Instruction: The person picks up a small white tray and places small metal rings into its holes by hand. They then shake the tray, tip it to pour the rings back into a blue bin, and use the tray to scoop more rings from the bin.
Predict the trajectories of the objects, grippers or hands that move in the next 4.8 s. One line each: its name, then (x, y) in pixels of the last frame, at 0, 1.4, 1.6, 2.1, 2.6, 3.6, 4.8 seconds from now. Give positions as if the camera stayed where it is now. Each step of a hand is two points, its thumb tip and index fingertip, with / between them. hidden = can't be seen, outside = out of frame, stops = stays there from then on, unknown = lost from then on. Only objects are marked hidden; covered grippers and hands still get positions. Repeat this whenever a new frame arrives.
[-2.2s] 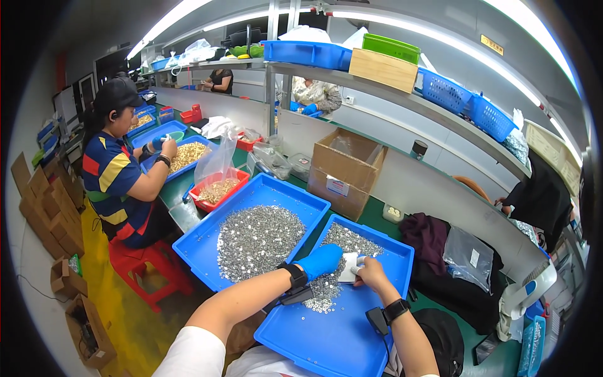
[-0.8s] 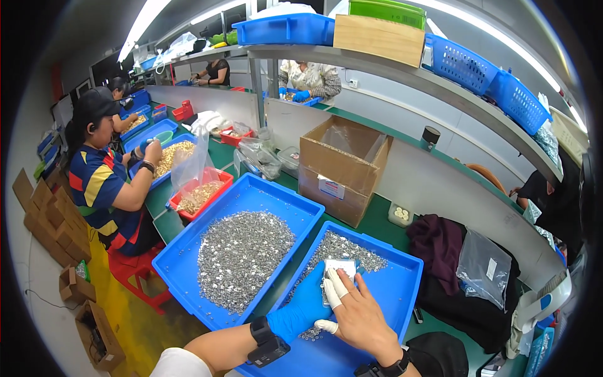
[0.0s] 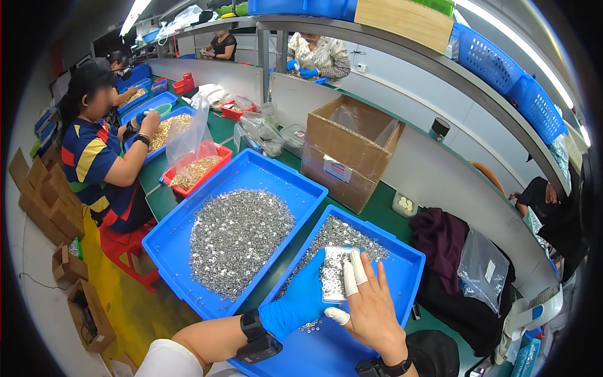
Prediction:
right hand: (326, 311)/(352, 265) (341, 302)/(367, 258) (328, 315)/(350, 270) (319, 314)/(344, 269) (319, 311)/(342, 265) (335, 302)/(359, 261) (318, 323)/(335, 277)

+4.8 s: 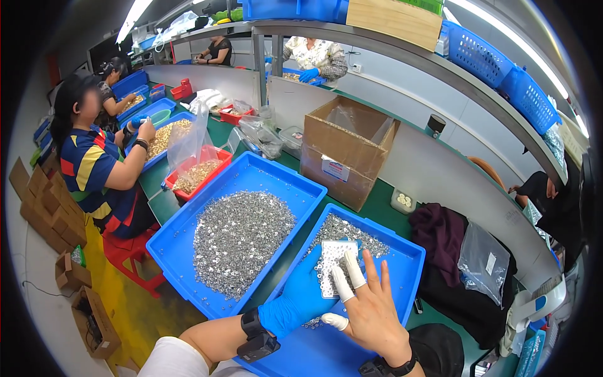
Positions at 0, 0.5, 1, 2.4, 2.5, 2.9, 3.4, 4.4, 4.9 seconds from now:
small white tray: (338, 269) (337, 268) (338, 269) (337, 271) (338, 273) (354, 263) (334, 275) stops
left hand: (320, 247)/(348, 245) (320, 247)/(348, 241) (320, 246)/(348, 242) (317, 249)/(344, 246) (319, 250)/(345, 248) (322, 246)/(334, 240) (316, 240)/(343, 241) (319, 245)/(346, 247) (320, 247)/(348, 247)
right hand: (322, 318)/(336, 273) (332, 309)/(351, 262) (331, 309)/(350, 265) (366, 270)/(354, 268) (364, 271)/(350, 270) (380, 263)/(364, 259) (361, 273)/(345, 270) (364, 271)/(348, 268) (376, 268)/(376, 253)

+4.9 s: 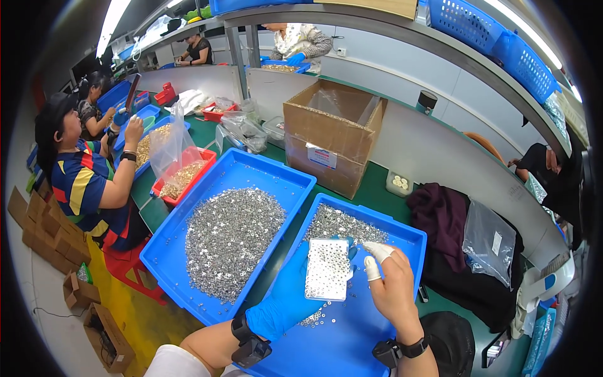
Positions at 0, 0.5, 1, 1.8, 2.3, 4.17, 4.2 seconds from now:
right hand: (372, 260)/(371, 243) (368, 259)/(364, 239) (367, 264)/(360, 242) (366, 264)/(359, 245) stops

